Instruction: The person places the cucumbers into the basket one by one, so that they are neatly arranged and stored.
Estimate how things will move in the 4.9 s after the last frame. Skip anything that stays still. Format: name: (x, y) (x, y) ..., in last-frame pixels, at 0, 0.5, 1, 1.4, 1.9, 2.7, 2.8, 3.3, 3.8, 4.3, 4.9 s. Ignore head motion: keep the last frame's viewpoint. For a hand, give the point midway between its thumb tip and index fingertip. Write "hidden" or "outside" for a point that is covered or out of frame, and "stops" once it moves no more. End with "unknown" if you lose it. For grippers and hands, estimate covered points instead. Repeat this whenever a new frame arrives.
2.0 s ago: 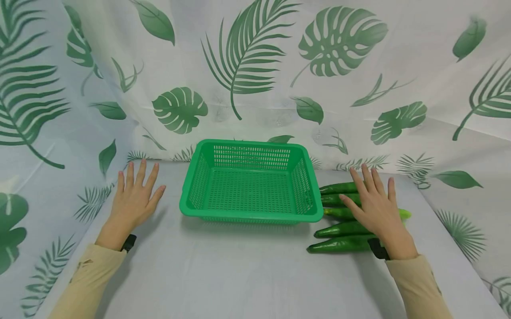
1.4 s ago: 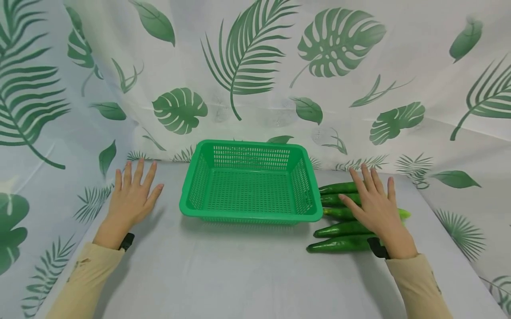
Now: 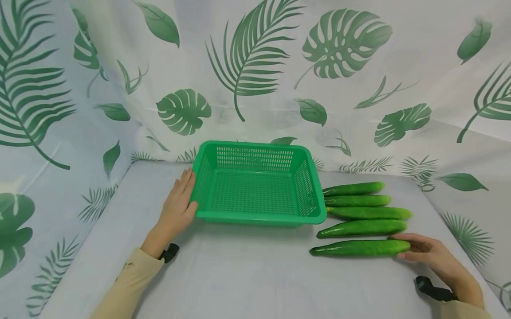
green cucumber: (360, 248) (362, 249) (372, 243) (390, 223) (400, 192) (350, 129) (339, 124) (280, 124) (255, 151) (252, 164) (252, 168)
right hand: (403, 242) (401, 245) (412, 243) (434, 226) (448, 194) (399, 139) (387, 133) (324, 131) (291, 152) (285, 162) (288, 166)

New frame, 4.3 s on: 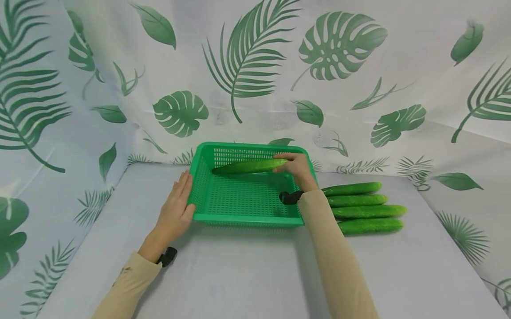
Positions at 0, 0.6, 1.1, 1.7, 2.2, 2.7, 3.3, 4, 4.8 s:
right hand: (283, 163) (285, 166) (289, 164) (308, 152) (375, 164) (416, 193) (397, 219) (392, 226) (402, 224)

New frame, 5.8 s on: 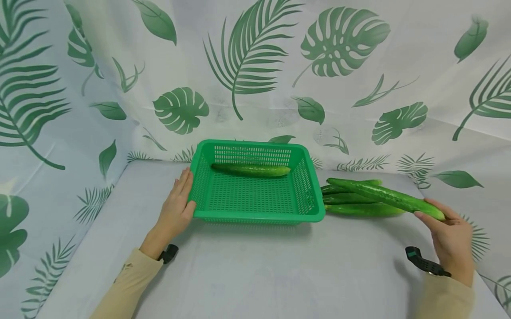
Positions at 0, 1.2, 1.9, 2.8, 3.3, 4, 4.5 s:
green cucumber: (386, 196) (317, 136) (252, 152) (249, 171) (251, 184) stops
right hand: (429, 205) (357, 143) (287, 148) (282, 164) (285, 173) (294, 155) (351, 148)

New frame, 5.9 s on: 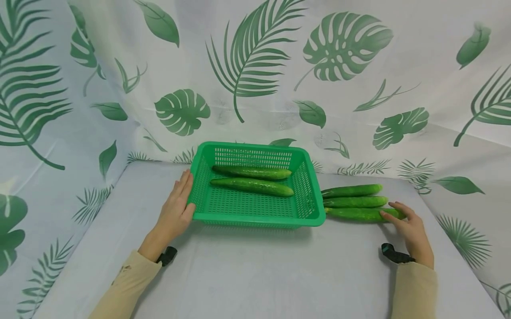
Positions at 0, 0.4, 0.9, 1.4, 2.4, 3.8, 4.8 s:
green cucumber: (366, 214) (366, 217) (367, 217) (369, 219) (382, 211) (325, 150) (251, 177)
right hand: (394, 206) (389, 215) (388, 218) (394, 221) (422, 213) (370, 156) (281, 164)

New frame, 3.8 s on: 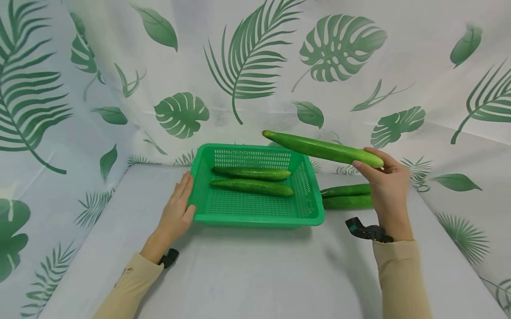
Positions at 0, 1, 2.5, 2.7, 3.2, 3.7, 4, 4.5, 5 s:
green cucumber: (323, 150) (251, 178) (253, 196) stops
right hand: (367, 155) (280, 164) (288, 179) (292, 172) (335, 150) (399, 161) (393, 180) (380, 195) (377, 205)

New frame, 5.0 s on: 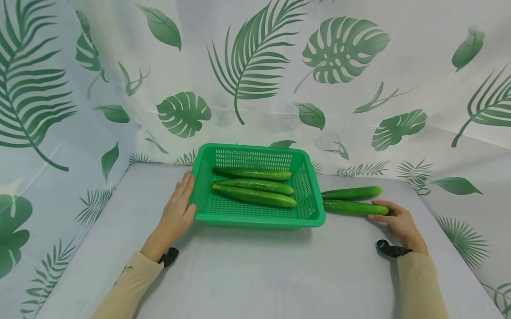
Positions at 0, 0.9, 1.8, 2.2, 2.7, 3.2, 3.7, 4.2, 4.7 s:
green cucumber: (355, 208) (364, 215) (370, 215) (374, 203) (377, 178) (322, 161) (273, 170) (253, 195) (255, 197)
right hand: (377, 208) (393, 220) (398, 220) (411, 210) (418, 189) (378, 170) (313, 173) (285, 192) (285, 194)

